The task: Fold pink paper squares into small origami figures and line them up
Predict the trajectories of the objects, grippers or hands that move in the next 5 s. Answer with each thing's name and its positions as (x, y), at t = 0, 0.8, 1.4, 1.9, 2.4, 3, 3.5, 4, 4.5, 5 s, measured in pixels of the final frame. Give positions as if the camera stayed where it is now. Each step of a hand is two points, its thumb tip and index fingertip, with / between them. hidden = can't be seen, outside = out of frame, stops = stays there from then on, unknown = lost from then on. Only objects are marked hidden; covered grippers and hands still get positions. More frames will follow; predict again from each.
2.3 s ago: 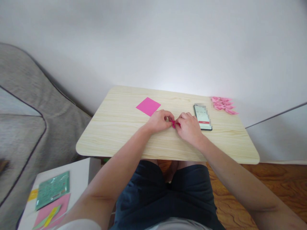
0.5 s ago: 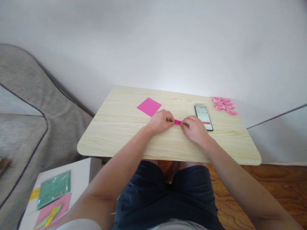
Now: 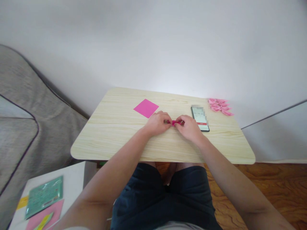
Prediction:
magenta origami figure: (174, 123) (173, 123) (176, 124) (180, 125) (194, 117) (217, 112) stops
magenta paper square: (146, 108) (146, 108) (146, 108) (146, 108) (146, 108) (146, 108) (146, 108) (148, 109) (157, 113) (172, 131)
left hand: (171, 124)/(172, 125) (171, 125)/(171, 124) (171, 125)/(171, 124) (174, 124)/(176, 126) (176, 124)/(182, 117) (175, 122)/(179, 118) (170, 115)/(172, 114) (147, 113)/(137, 107) (154, 115)/(152, 115) (171, 132)/(167, 133)
right hand: (176, 123)/(176, 124) (175, 123)/(174, 125) (177, 126)/(175, 125) (187, 127)/(184, 125) (201, 117)/(202, 117) (222, 113)/(223, 114) (238, 104)/(238, 103) (174, 135)/(172, 134) (177, 134)/(175, 124) (175, 144)/(173, 132)

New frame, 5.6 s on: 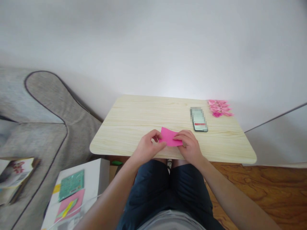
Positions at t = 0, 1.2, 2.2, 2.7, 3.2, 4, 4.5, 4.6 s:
right hand: (179, 142)/(173, 139) (176, 137)/(178, 139) (176, 137)/(178, 138) (176, 137)/(178, 137) (180, 138)/(179, 133) (173, 160)/(177, 142) (178, 142)/(178, 133) (177, 141)/(175, 128)

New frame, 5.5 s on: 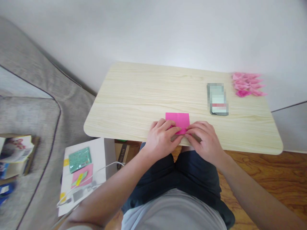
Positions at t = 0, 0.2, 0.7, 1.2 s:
left hand: (181, 134)/(181, 131) (176, 133)/(176, 134) (173, 130)/(171, 132) (172, 131)/(170, 133)
right hand: (187, 137)/(186, 136) (187, 133)/(186, 133) (186, 130)/(188, 130) (186, 130)/(189, 131)

